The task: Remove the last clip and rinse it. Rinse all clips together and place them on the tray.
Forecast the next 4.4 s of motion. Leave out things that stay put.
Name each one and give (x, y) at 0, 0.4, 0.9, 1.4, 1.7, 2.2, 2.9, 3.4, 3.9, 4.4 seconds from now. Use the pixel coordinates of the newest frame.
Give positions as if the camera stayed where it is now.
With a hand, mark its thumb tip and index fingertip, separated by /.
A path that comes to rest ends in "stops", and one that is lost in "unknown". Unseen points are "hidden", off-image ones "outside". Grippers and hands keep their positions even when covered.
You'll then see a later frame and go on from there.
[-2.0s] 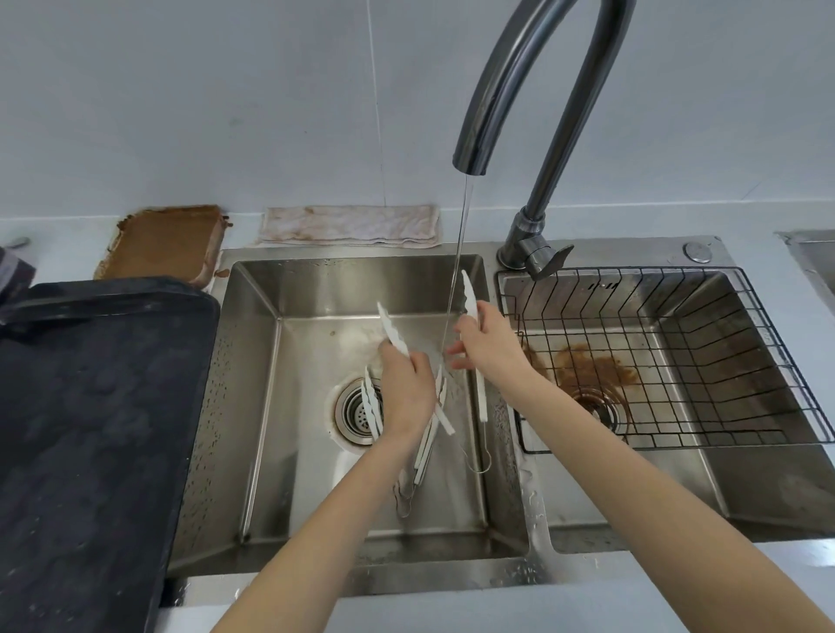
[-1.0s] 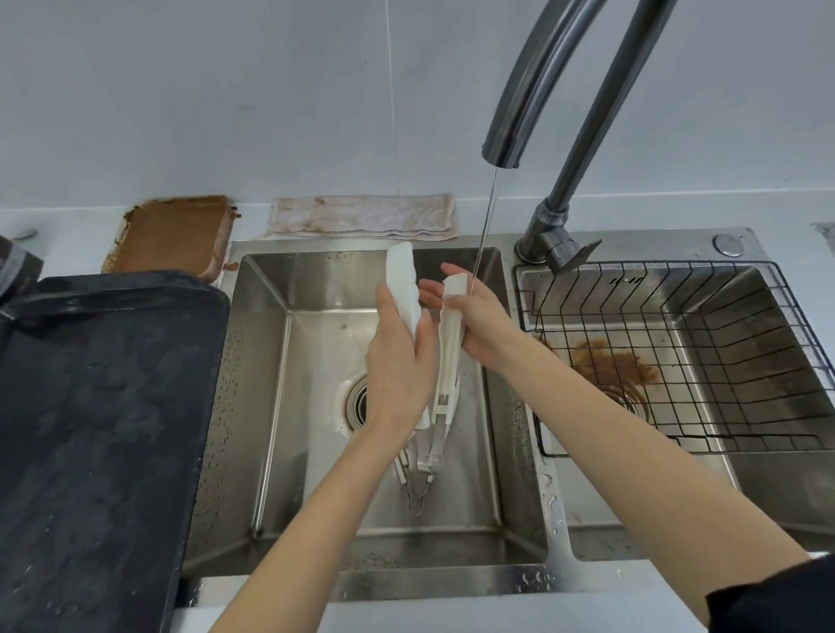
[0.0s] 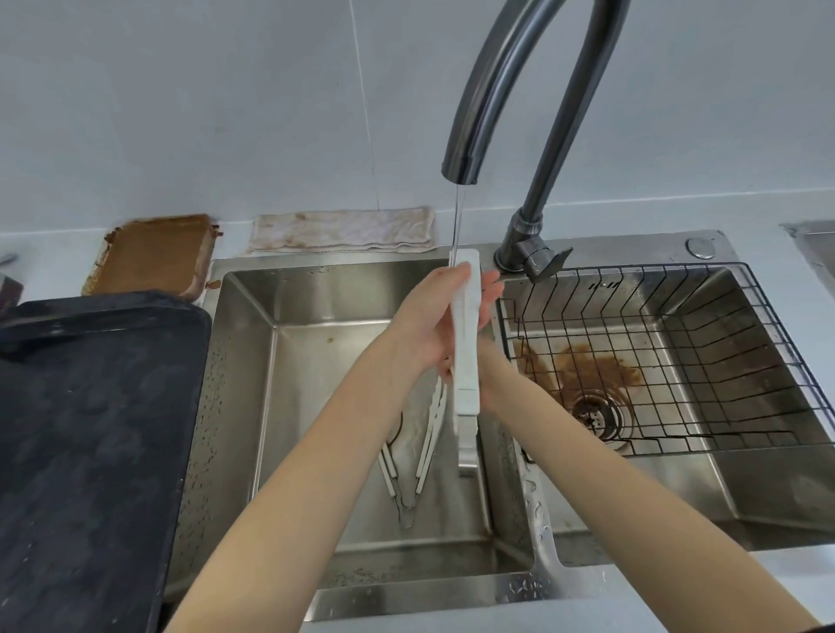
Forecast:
white tongs: (466, 355) (447, 366) (427, 365) (450, 371) (487, 365) (460, 381) (404, 448) (407, 469) stops
left hand: (472, 265)/(480, 270) (414, 260)/(431, 296) (376, 315)/(391, 315) (389, 294)/(426, 312) (461, 293)/(467, 294) (434, 335)/(421, 301) (358, 414)/(349, 398) (363, 432)/(344, 415) (379, 423)/(354, 419) (390, 438)/(368, 424)
right hand: (449, 321)/(434, 321) (467, 276)/(456, 262) (444, 236)/(419, 249) (473, 269)/(465, 272) (509, 262)/(503, 257) (489, 297)/(490, 283) (437, 399)/(453, 392) (442, 423)/(462, 410) (432, 418)/(457, 416) (414, 439)/(450, 420)

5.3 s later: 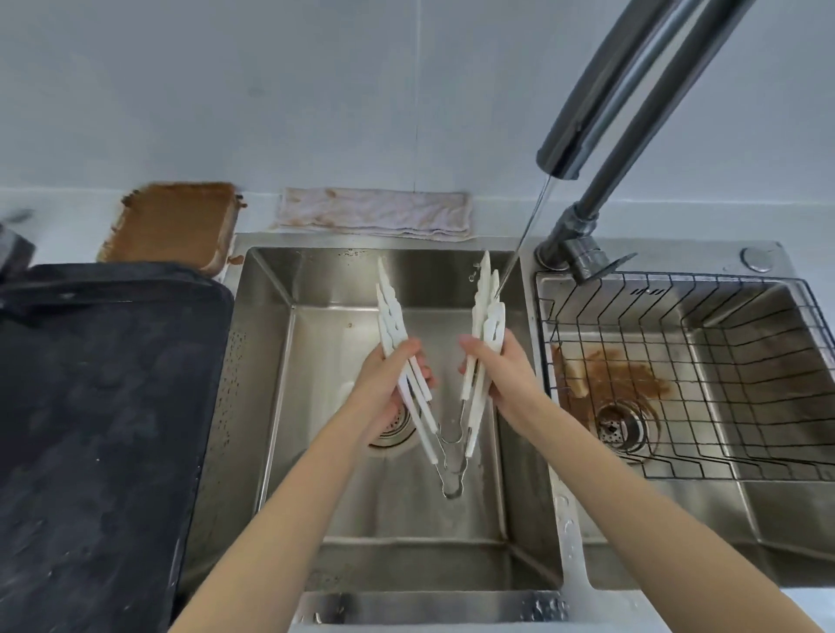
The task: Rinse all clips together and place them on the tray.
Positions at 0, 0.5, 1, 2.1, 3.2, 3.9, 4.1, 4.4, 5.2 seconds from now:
white tongs: (447, 398) (447, 381) (448, 379) (509, 368) (530, 356) (528, 377) (514, 379) (486, 393) (439, 358)
nested set of white tongs: (442, 350) (440, 330) (441, 331) (511, 336) (532, 333) (525, 348) (509, 353) (485, 351) (443, 312)
left hand: (424, 342)/(419, 351) (421, 333)/(421, 316) (419, 326)/(423, 309) (497, 323)/(497, 290) (530, 262)/(527, 217) (470, 229)/(503, 259) (455, 269)/(466, 267) (453, 306)/(453, 289) (426, 317)/(429, 293)
right hand: (457, 337)/(467, 329) (472, 278)/(468, 275) (474, 251)/(469, 238) (565, 271)/(576, 245) (592, 280)/(603, 244) (591, 283)/(591, 253) (566, 278)/(561, 250) (535, 261)/(528, 254) (504, 217)/(495, 214)

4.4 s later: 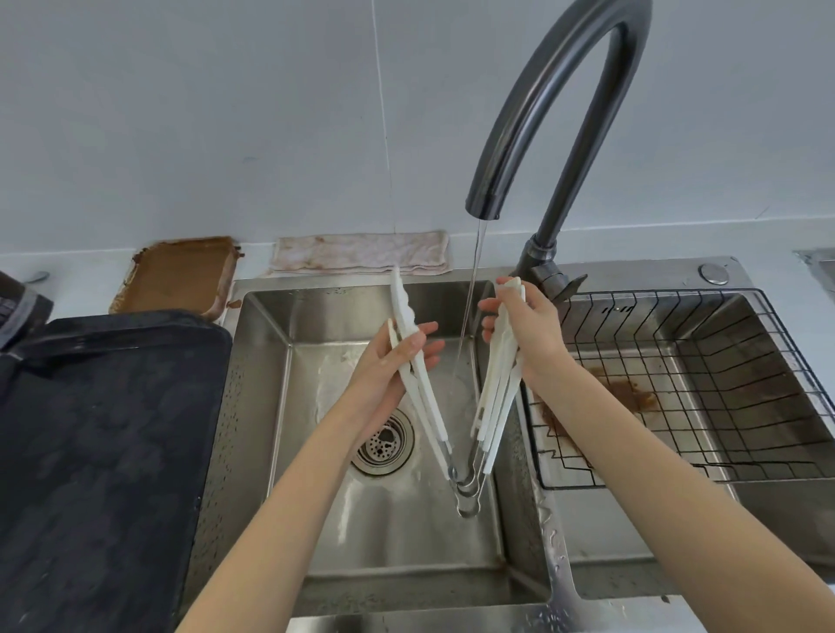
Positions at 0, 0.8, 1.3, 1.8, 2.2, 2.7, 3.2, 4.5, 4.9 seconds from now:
white tongs: (462, 410) (417, 380) (415, 377) (462, 366) (474, 374) (471, 379) (457, 385) (409, 451) (410, 449)
nested set of white tongs: (459, 371) (418, 338) (416, 332) (458, 327) (462, 331) (455, 338) (440, 344) (411, 405) (415, 403)
left hand: (425, 331)/(426, 316) (403, 343)/(405, 321) (396, 337)/(406, 331) (438, 318)/(457, 359) (441, 334)/(467, 357) (433, 348)/(456, 375) (421, 353)/(443, 373) (398, 429)/(401, 436) (402, 424)/(407, 430)
right hand: (497, 287)/(491, 281) (465, 250)/(460, 249) (428, 269)/(439, 270) (490, 232)/(458, 242) (600, 242)/(575, 241) (571, 272)/(563, 263) (559, 255)/(552, 246) (429, 419)/(449, 385) (432, 415)/(451, 393)

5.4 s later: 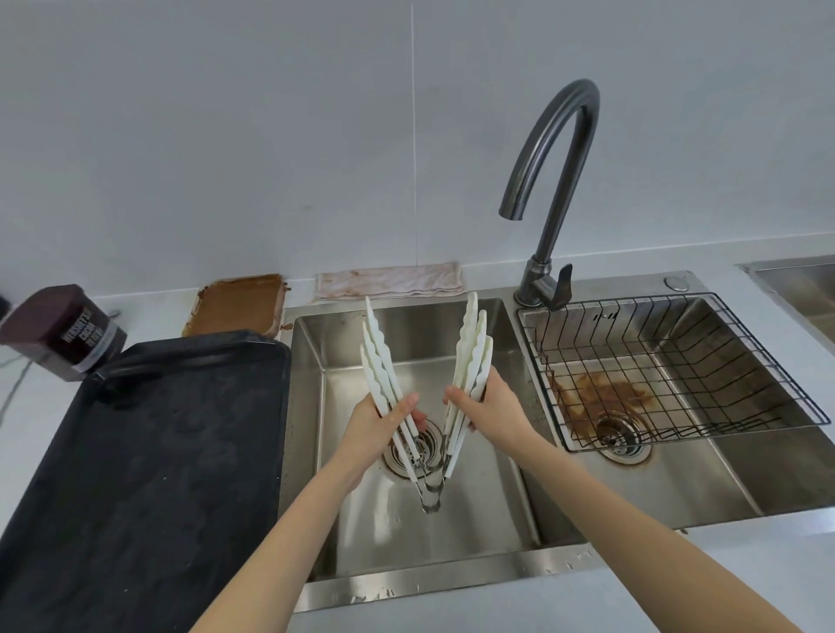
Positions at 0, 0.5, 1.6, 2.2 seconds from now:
white tongs: (429, 420) (300, 431) (220, 460) (215, 464)
nested set of white tongs: (427, 382) (302, 390) (222, 430) (216, 429)
left hand: (416, 393)/(423, 412) (281, 392)/(286, 401) (206, 442)/(174, 440) (203, 421)/(148, 406)
right hand: (445, 385)/(456, 373) (313, 386)/(319, 391) (237, 410)/(280, 387) (259, 401)/(266, 388)

